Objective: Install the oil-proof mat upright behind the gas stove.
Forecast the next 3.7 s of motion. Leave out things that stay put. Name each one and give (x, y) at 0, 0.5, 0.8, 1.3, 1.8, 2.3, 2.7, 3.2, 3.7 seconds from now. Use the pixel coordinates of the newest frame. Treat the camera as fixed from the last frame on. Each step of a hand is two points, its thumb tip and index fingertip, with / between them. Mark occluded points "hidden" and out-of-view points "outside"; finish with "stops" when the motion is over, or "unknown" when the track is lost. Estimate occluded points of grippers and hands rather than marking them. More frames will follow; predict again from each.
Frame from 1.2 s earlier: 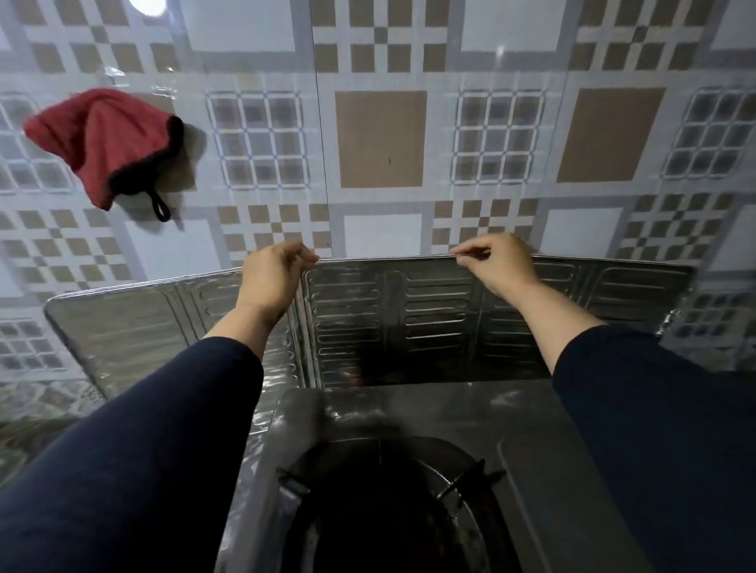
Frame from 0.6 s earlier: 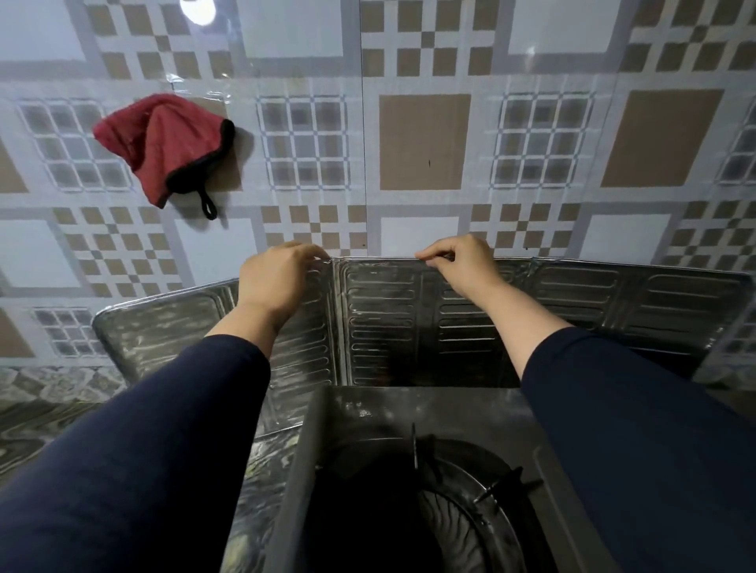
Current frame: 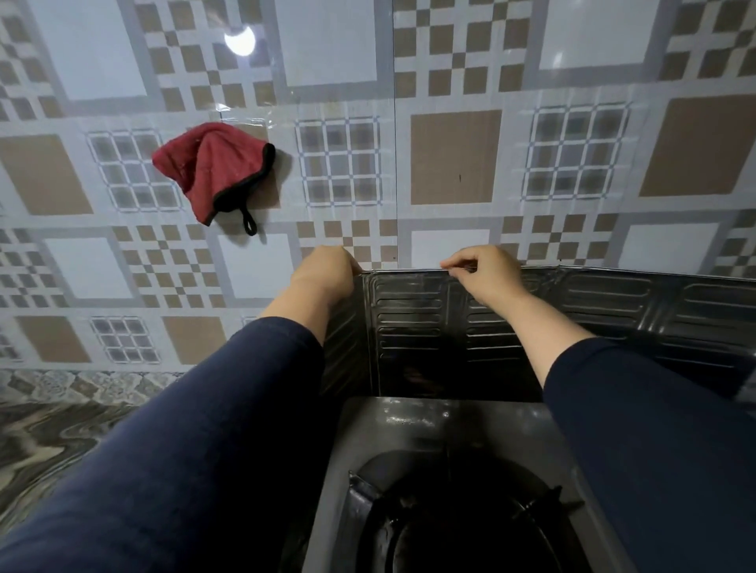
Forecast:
silver foil oil-proof mat: (449, 333) (435, 331) (429, 332) (434, 332) (432, 332) (424, 333) (411, 338) (413, 339) (417, 342)
left hand: (345, 279)/(362, 271) (320, 287)/(346, 277) (328, 293)/(336, 291) (345, 282)/(346, 268) (342, 286)/(337, 267) (318, 292)/(332, 269) (317, 307)/(328, 301) (320, 313)/(330, 307) (325, 314)/(324, 320)
right hand: (449, 269)/(439, 264) (423, 261)/(406, 260) (414, 264)/(397, 265) (420, 261)/(404, 263) (406, 265)/(395, 264) (399, 265)/(384, 264) (383, 271)/(368, 271) (389, 272)/(373, 273) (394, 278)/(371, 272)

